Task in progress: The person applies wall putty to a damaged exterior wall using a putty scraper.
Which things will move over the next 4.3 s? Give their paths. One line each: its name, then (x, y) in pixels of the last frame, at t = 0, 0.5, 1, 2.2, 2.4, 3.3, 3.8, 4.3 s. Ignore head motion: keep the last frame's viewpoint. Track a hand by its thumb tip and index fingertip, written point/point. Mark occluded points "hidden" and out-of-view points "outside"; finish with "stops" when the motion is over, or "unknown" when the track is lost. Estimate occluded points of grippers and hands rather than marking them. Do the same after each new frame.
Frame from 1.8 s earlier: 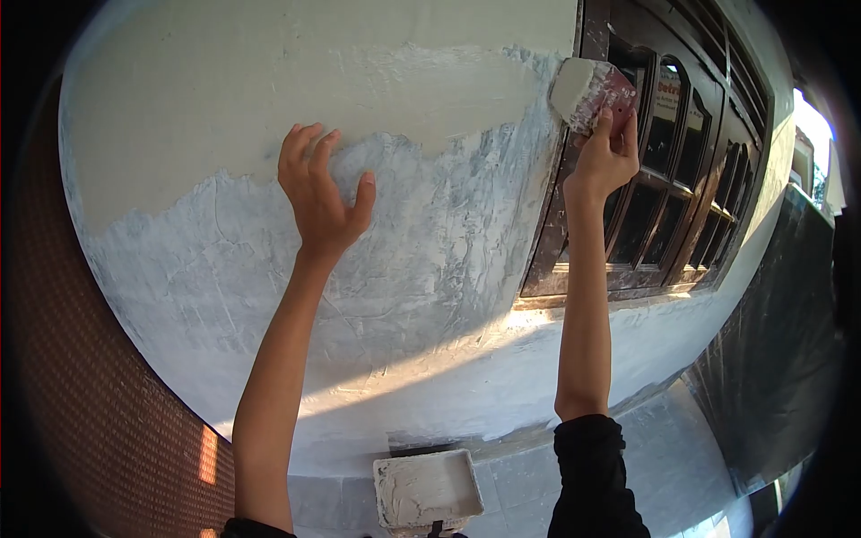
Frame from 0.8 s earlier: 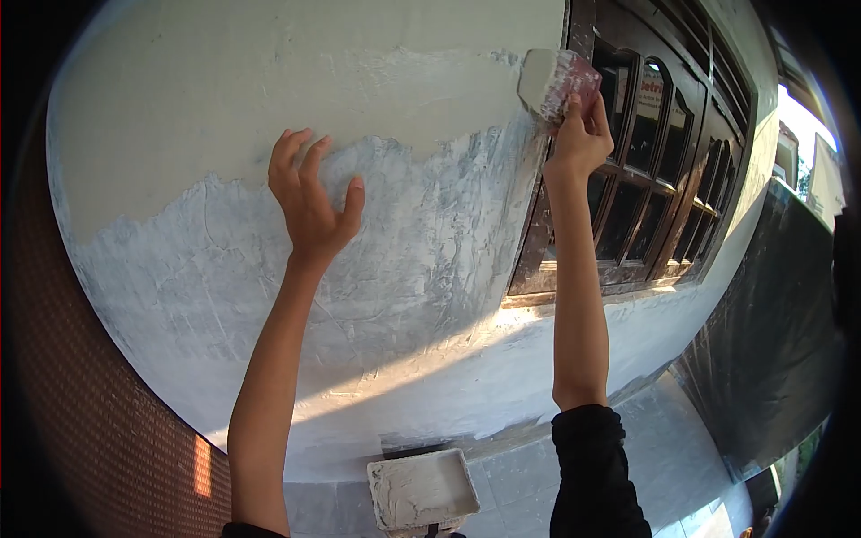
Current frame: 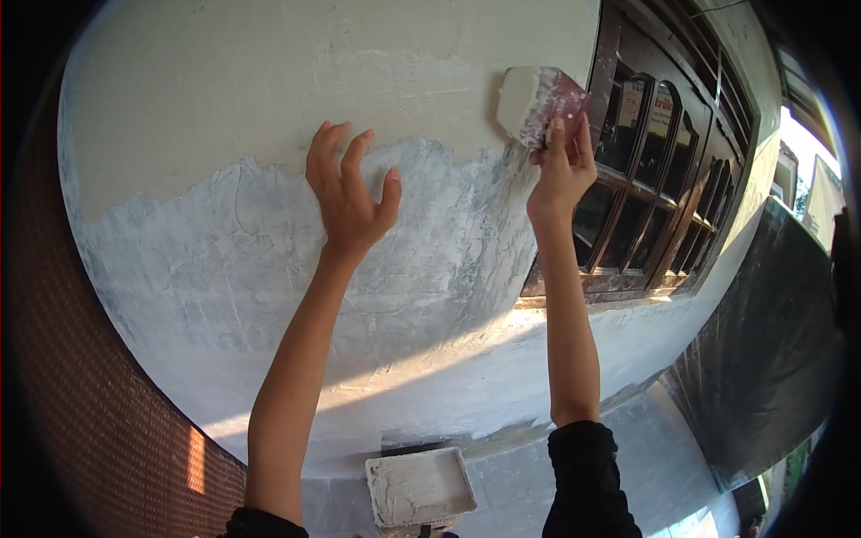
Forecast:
red putty scraper: (542, 106) (505, 113) (526, 119) (459, 106) (596, 146) (496, 378) (471, 474) (460, 497)
left hand: (392, 169)/(369, 132) (395, 171)/(372, 133) (399, 171)/(375, 134) (396, 172)/(372, 134) (398, 174)/(376, 136) (371, 386)/(357, 358) (399, 506)/(381, 493) (417, 522)/(390, 509)
right hand: (557, 120)/(569, 109) (522, 125)/(540, 110) (542, 133)/(555, 119) (488, 118)/(506, 98) (604, 160)/(618, 157) (511, 386)/(513, 380) (476, 474)/(480, 467) (469, 496)/(466, 490)

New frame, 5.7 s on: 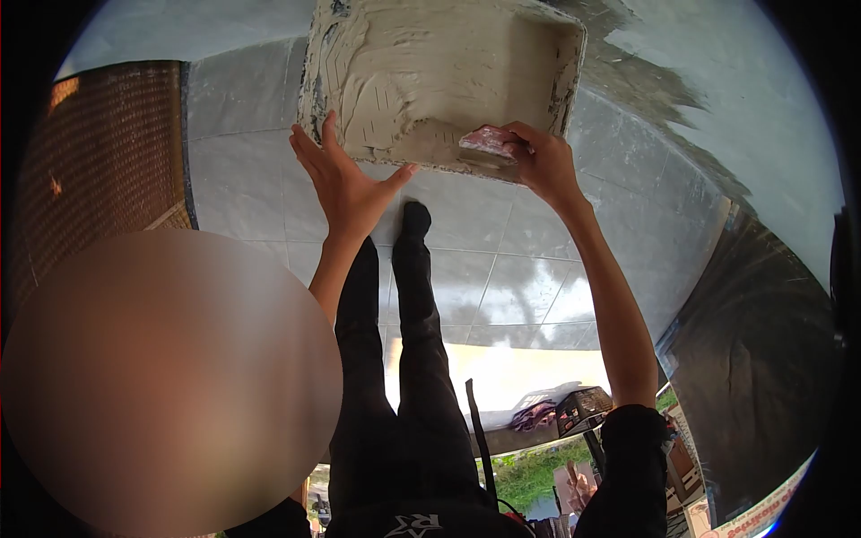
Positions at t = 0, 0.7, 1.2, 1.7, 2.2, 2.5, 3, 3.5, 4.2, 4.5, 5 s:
red putty scraper: (490, 144) (510, 163) hidden hidden hidden hidden hidden hidden hidden hidden hidden
right hand: (511, 145)/(502, 132) (526, 152)/(522, 142) unknown

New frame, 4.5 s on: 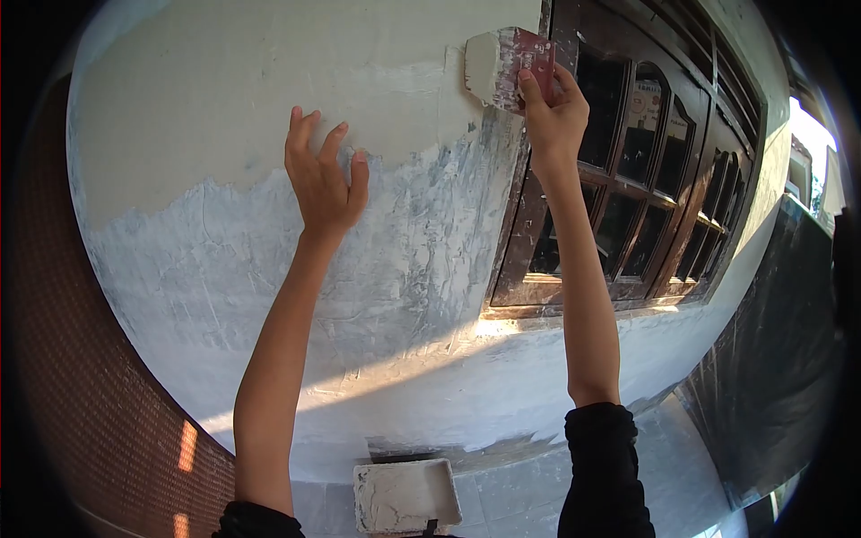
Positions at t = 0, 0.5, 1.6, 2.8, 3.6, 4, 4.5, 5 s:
red putty scraper: (510, 69) (497, 58) (525, 64) (555, 74) (556, 67) (572, 87) (507, 80) (549, 103)
right hand: (522, 72)/(535, 64) (513, 64)/(528, 56) (538, 71)/(552, 64) (568, 81)/(577, 73) (560, 71)/(573, 67) (581, 92)/(592, 87) (522, 86)/(529, 75) (562, 104)/(570, 97)

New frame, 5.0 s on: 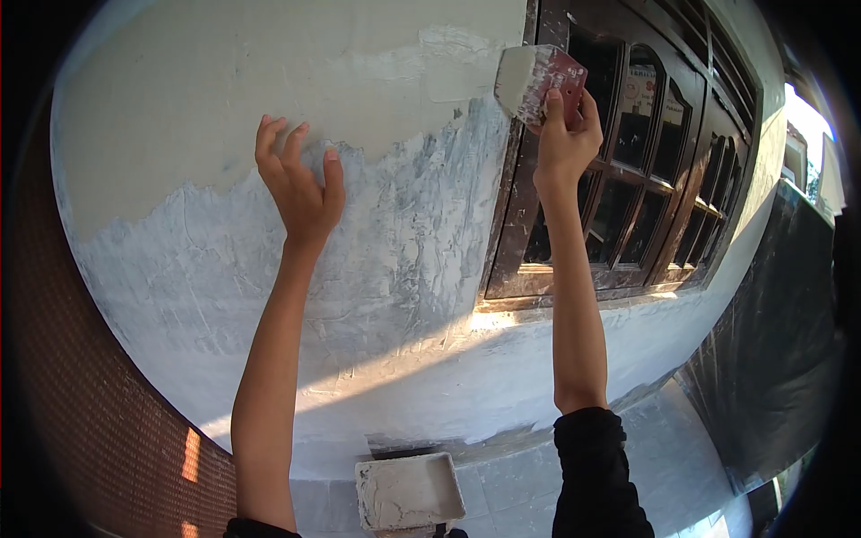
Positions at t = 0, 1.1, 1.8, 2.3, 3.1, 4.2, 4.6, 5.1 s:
red putty scraper: (540, 86) (495, 98) (530, 79) (492, 51) (565, 56) (574, 60) (586, 75) (562, 77)
right hand: (553, 87)/(561, 80) (510, 109)/(518, 98) (544, 88)/(552, 79) (516, 56)/(530, 49) (580, 57)/(585, 55) (586, 65)/(591, 59) (587, 74)/(593, 70) (575, 83)/(579, 75)

